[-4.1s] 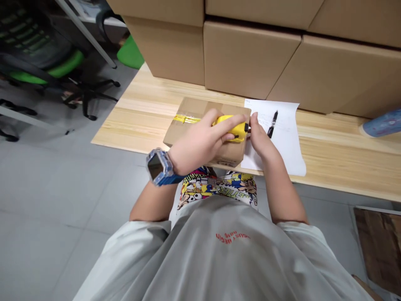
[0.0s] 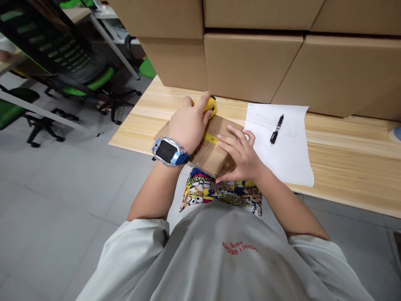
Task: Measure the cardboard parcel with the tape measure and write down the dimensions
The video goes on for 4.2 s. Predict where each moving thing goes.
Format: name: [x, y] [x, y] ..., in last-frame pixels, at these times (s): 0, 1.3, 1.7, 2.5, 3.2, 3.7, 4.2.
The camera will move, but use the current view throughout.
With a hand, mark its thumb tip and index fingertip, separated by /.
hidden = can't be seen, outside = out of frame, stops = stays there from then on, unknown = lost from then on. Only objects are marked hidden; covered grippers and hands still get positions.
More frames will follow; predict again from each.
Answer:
yellow tape measure: [210, 106] [173, 166] [170, 174] [196, 137] [197, 116] [199, 118] [176, 124]
SF Express cardboard parcel: [204, 142] [191, 140] [191, 140] [197, 146] [196, 151] [196, 149] [192, 118]
left hand: [207, 112]/[207, 93] [173, 176]/[172, 149] [171, 182]/[168, 157] [197, 141]/[191, 122] [202, 120]/[191, 102] [204, 120]/[193, 102] [172, 141]/[158, 97]
right hand: [215, 185]/[212, 145] [216, 127]/[210, 112] [215, 127]/[210, 114] [215, 129]/[208, 117] [219, 123]/[212, 110] [220, 126]/[217, 135] [219, 136]/[223, 88]

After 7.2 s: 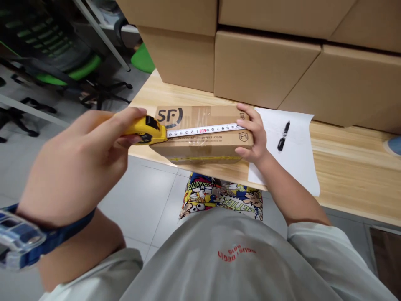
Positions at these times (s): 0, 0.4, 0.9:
yellow tape measure: [145, 130] [117, 129] [156, 120]
left hand: [122, 136]/[141, 107] [102, 132]/[115, 108] [145, 128]/[167, 106]

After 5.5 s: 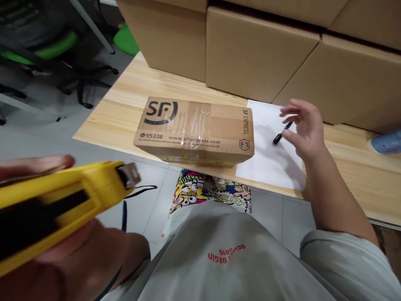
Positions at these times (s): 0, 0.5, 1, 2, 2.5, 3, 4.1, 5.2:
yellow tape measure: hidden [176, 170] [245, 139] [249, 142] [216, 137] [178, 137] [130, 138] [113, 119]
SF Express cardboard parcel: [195, 131] [207, 140] [196, 155] [189, 151] [192, 148] [196, 144] [189, 145] [188, 145]
right hand: [283, 134]/[287, 104] [252, 112]/[230, 118] [238, 107]/[233, 131] [236, 110]/[224, 130] unknown

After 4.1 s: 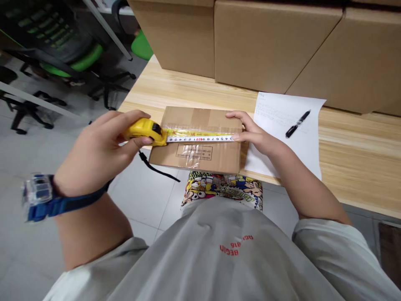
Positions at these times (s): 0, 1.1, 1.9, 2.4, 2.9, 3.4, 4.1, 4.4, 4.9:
yellow tape measure: [147, 132] [133, 116] [226, 127] [226, 128] [197, 101] [211, 96] [190, 124] [171, 153] [155, 176]
SF Express cardboard parcel: [199, 140] [198, 139] [197, 138] [197, 138] [199, 138] [201, 137] [195, 136] [191, 136] [190, 137]
left hand: [149, 135]/[149, 119] [135, 123]/[133, 99] [222, 132]/[227, 112] [224, 133]/[227, 114] [201, 108]/[197, 90] [210, 103]/[206, 86] [192, 132]/[186, 112] [174, 158]/[168, 137] [158, 179]/[157, 159]
right hand: [231, 139]/[224, 118] [229, 138]/[225, 116] [324, 85]/[319, 95] [252, 117]/[247, 104] [221, 143]/[221, 96] [215, 146]/[215, 103] [215, 146]/[207, 106] [216, 147]/[207, 106] [218, 147]/[205, 107]

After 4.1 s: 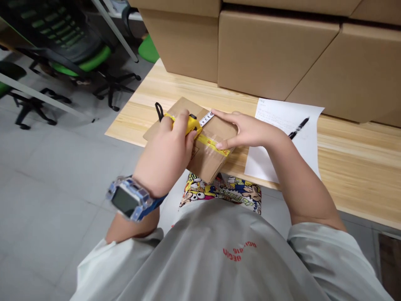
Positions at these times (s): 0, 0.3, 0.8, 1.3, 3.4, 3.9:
yellow tape measure: [191, 126] [172, 154] [155, 175] [159, 169] [233, 100] [233, 100]
SF Express cardboard parcel: [195, 138] [192, 138] [191, 139] [192, 139] [199, 121] [200, 119]
left hand: [193, 134]/[188, 114] [174, 159]/[169, 138] [158, 178]/[157, 159] [161, 175]/[161, 153] [227, 105]/[251, 85] [223, 99]/[241, 86]
right hand: [215, 149]/[208, 110] [216, 149]/[209, 109] [218, 149]/[207, 111] [219, 149]/[209, 110] [230, 150]/[244, 71] [223, 151]/[232, 79]

